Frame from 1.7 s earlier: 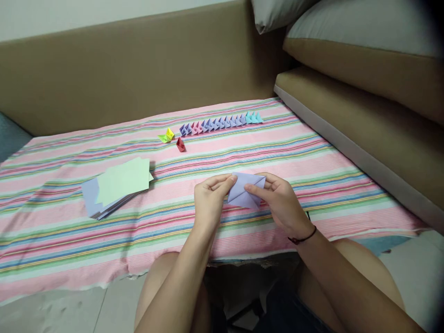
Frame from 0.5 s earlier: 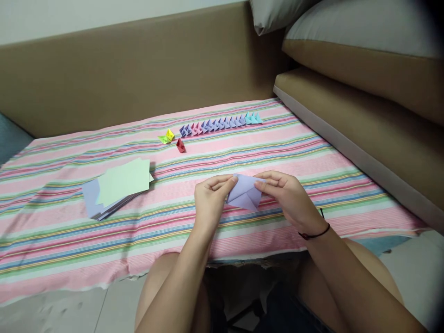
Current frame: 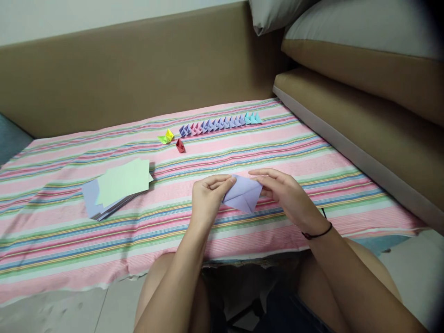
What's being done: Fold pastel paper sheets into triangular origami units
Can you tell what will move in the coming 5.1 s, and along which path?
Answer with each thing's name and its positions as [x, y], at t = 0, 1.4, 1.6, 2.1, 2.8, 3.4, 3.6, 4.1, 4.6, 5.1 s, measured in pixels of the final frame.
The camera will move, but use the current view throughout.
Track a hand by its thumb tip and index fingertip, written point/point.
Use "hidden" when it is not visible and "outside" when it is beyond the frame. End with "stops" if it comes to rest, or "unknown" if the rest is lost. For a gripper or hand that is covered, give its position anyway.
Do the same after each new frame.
lavender folded origami paper: [243, 193] [246, 192] [248, 191] [251, 187] [247, 197] [246, 198] [245, 198] [250, 192] [244, 191] [250, 190]
left hand: [238, 179]/[236, 179] [246, 187]/[244, 186] [243, 183]/[245, 183] [238, 185]/[239, 175] [239, 198]/[239, 193] [249, 198]/[245, 194] [244, 197]/[242, 194] [233, 182]/[229, 178] [246, 193]/[241, 189] [231, 192]/[226, 188]
right hand: [256, 179]/[250, 175] [252, 181]/[250, 181] [252, 180]/[252, 180] [256, 177]/[256, 176] [248, 186]/[247, 186] [245, 189]/[245, 188] [246, 187]/[246, 187] [254, 181]/[253, 180] [246, 191]/[245, 184] [253, 189]/[251, 182]

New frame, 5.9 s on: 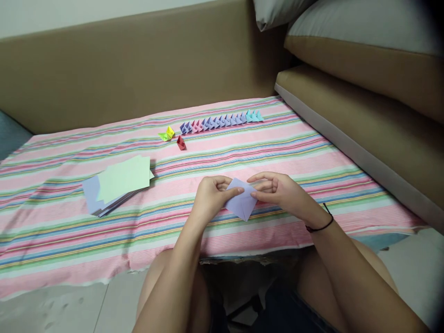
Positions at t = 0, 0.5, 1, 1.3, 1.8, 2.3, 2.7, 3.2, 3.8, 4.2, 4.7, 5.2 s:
lavender folded origami paper: [242, 199] [241, 200] [241, 198] [243, 196] [250, 187] [246, 181] [241, 178] [242, 176] [247, 179] [242, 180] [240, 184] [240, 184]
left hand: [247, 190]/[241, 188] [247, 191]/[241, 190] [244, 190]/[239, 190] [246, 186]/[243, 185] [246, 185]/[243, 177] [240, 180]/[238, 173] [241, 180]/[241, 174] [248, 186]/[243, 169] [248, 187]/[247, 175] [249, 181]/[246, 183] [246, 178]/[235, 168] [246, 180]/[243, 180]
right hand: [251, 193]/[248, 183] [245, 198]/[241, 182] [256, 191]/[250, 180] [248, 188]/[247, 182] [257, 177]/[253, 173] [259, 187]/[251, 172] [259, 179]/[256, 175] [259, 178]/[260, 176] [263, 185]/[261, 180] [256, 182]/[257, 180] [251, 179]/[257, 183] [250, 180]/[258, 183]

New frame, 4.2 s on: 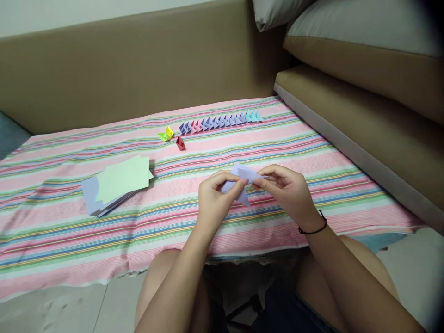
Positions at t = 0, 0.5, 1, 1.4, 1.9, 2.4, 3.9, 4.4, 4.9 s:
lavender folded origami paper: [241, 180] [239, 184] [239, 184] [239, 185] [239, 185] [241, 188] [237, 192] [237, 189] [253, 182]
left hand: [249, 181]/[246, 183] [246, 179]/[235, 168] [245, 180]/[243, 181] [248, 180]/[244, 179] [240, 175]/[238, 181] [241, 176]/[239, 180] [240, 176]/[236, 180] [236, 173]/[234, 178] [248, 188]/[243, 192]
right hand: [256, 182]/[257, 180] [250, 179]/[257, 183] [250, 180]/[258, 183] [249, 182]/[258, 184] [243, 186]/[245, 188] [242, 187]/[242, 189] [251, 180]/[253, 190] [251, 178]/[248, 183] [255, 179]/[256, 170]

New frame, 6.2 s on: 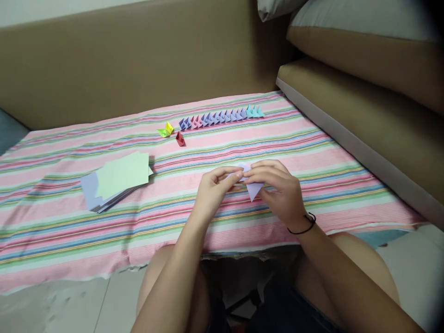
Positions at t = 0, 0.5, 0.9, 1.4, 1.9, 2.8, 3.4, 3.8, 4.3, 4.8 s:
lavender folded origami paper: [251, 181] [238, 171] [243, 173] [242, 177] [241, 181] [237, 178] [237, 182] [237, 182] [234, 181] [233, 185]
left hand: [244, 172]/[244, 168] [240, 175]/[238, 167] [244, 173]/[242, 169] [243, 174]/[240, 171] [241, 172]/[240, 177] [243, 175]/[239, 175] [245, 178]/[239, 176] [244, 177]/[239, 178] [233, 169]/[234, 176] [232, 174]/[234, 177]
right hand: [252, 182]/[244, 184] [253, 178]/[254, 175] [255, 174]/[260, 177] [252, 177]/[259, 173] [242, 184]/[244, 174] [242, 182]/[243, 187] [249, 176]/[247, 187] [252, 174]/[255, 186] [247, 172]/[246, 184] [237, 181]/[243, 190]

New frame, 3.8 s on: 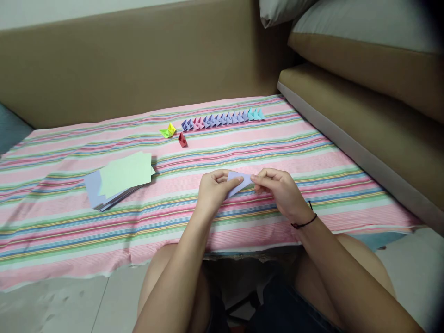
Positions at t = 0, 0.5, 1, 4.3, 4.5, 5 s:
lavender folded origami paper: [239, 182] [235, 181] [235, 185] [215, 185] [217, 183] [228, 182]
left hand: [246, 177]/[240, 179] [235, 169]/[236, 176] [234, 174]/[235, 178] [210, 171]/[212, 172] [211, 170]/[213, 172] [226, 176]/[228, 178]
right hand: [253, 175]/[256, 186] [248, 173]/[247, 185] [239, 182]/[244, 190] [216, 181]/[214, 161] [221, 176]/[222, 179] [230, 175]/[228, 180]

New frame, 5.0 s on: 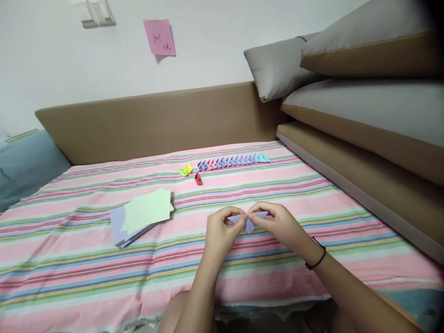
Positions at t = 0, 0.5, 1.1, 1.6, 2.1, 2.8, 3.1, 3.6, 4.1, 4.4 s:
lavender folded origami paper: [249, 221] [253, 216] [251, 217] [254, 214] [254, 213] [255, 215] [258, 207] [253, 210] [251, 211] [249, 215]
left hand: [247, 216]/[248, 217] [233, 208]/[234, 210] [257, 220]/[251, 217] [248, 212]/[243, 208] [245, 210]/[241, 209] [248, 211]/[247, 209] [260, 217]/[254, 205] [245, 214]/[252, 204] [250, 211]/[242, 202] [246, 209]/[243, 206]
right hand: [251, 215]/[248, 219] [258, 209]/[256, 214] [254, 211]/[250, 214] [257, 211]/[247, 208] [258, 209]/[245, 206] [253, 219]/[254, 217] [259, 214]/[258, 213] [261, 210]/[254, 201] [258, 207]/[255, 198] [255, 209]/[250, 206]

